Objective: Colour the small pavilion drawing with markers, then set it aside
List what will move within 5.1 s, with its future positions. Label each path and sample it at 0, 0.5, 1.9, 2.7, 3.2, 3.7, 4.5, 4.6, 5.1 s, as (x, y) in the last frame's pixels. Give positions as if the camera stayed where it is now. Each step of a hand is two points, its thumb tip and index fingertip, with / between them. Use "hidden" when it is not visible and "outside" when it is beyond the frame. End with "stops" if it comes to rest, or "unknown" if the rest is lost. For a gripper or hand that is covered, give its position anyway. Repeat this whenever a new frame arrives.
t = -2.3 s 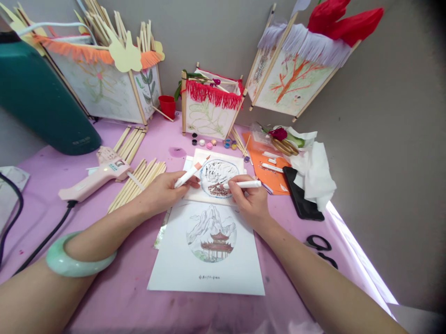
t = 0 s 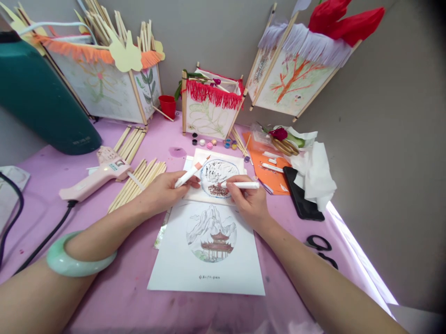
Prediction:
white marker with brown tip: (240, 186) (239, 187) (236, 189) (237, 189) (250, 185) (253, 182) (244, 185) (243, 186) (241, 188)
bunch of white and blue markers: (190, 173) (190, 173) (191, 172) (191, 172) (180, 163) (170, 161) (187, 170) stops
left hand: (190, 186)/(199, 186) (191, 187)/(200, 186) (190, 186)/(200, 185) (190, 187)/(199, 185) (190, 179)/(197, 178) (186, 172)/(190, 171) (194, 187)/(198, 187) stops
right hand: (230, 186)/(227, 185) (230, 187)/(227, 186) (226, 189)/(223, 188) (227, 189)/(223, 189) (237, 183)/(234, 183) (242, 179)/(239, 181) (234, 185)/(232, 187) (232, 186)/(230, 189) (230, 189)/(228, 191)

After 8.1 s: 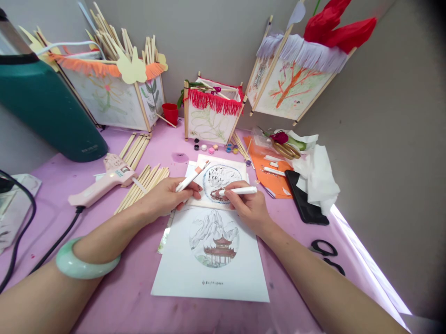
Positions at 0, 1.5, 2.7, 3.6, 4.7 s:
white marker with brown tip: (238, 191) (238, 191) (257, 183) (264, 192) (261, 190)
right hand: (229, 193)/(226, 194) (229, 192)/(227, 192) (248, 179)/(247, 185) (253, 187)/(253, 192) (253, 186)/(252, 191)

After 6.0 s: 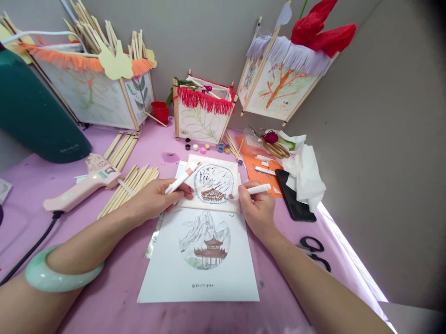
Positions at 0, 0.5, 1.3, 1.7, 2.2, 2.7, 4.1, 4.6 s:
right hand: (241, 188)/(241, 195) (240, 188)/(240, 195) (239, 189)/(238, 195) (239, 189)/(239, 197) (236, 190)/(236, 197) (236, 191)/(236, 198) (232, 193)/(233, 198) (232, 194)/(231, 199)

